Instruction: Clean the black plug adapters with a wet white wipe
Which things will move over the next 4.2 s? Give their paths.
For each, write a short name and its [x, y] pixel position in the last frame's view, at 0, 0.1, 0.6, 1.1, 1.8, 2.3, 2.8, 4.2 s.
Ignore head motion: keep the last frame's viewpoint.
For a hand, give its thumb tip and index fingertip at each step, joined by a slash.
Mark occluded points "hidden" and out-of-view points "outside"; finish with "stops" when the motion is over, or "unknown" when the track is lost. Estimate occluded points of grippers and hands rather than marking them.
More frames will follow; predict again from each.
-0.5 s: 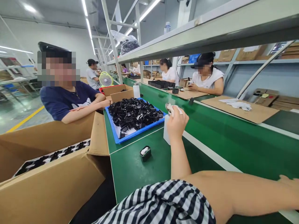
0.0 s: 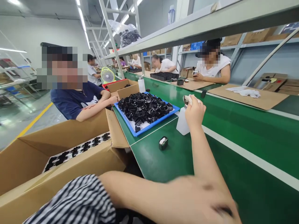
white wipe: [189, 101] [186, 101] [182, 115] [153, 136] [170, 133] [162, 144] [182, 147] [182, 147]
black plug adapter: [163, 142] [163, 142] [163, 142] [157, 141] [165, 141] [167, 140] [166, 143] [162, 143]
black plug adapter: [223, 211] [169, 159] [156, 139] [153, 139] [160, 138] [162, 139] [160, 142] [155, 139]
left hand: [212, 204]/[217, 199] [166, 173]/[172, 171] [157, 149]/[158, 126] [156, 149]/[155, 125] [161, 151]/[167, 128] [164, 151]/[167, 128] [137, 129]/[140, 126] [156, 142]/[157, 134]
right hand: [190, 104]/[187, 96] [188, 104]/[186, 97] [185, 114]/[184, 110] [157, 140]/[151, 132] [174, 132]/[174, 130] [165, 146]/[163, 143] [179, 132]/[184, 126] [158, 139]/[157, 134]

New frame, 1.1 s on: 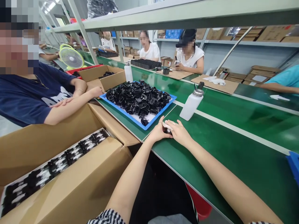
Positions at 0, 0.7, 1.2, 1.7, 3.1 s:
white wipe: [167, 126] [185, 121] [181, 132] [198, 130] [198, 130]
black plug adapter: [169, 131] [178, 129] [178, 128] [178, 131] [174, 131]
black plug adapter: [164, 129] [173, 127] [173, 127] [171, 130] [167, 129]
left hand: [172, 137]/[163, 115] [178, 138]/[176, 117] [179, 138]/[175, 116] [146, 122]/[147, 119] [171, 132]/[169, 123]
right hand: [171, 129]/[162, 123] [188, 119]/[185, 118] [185, 133]/[179, 131] [193, 118]/[193, 112] [173, 128]/[169, 123]

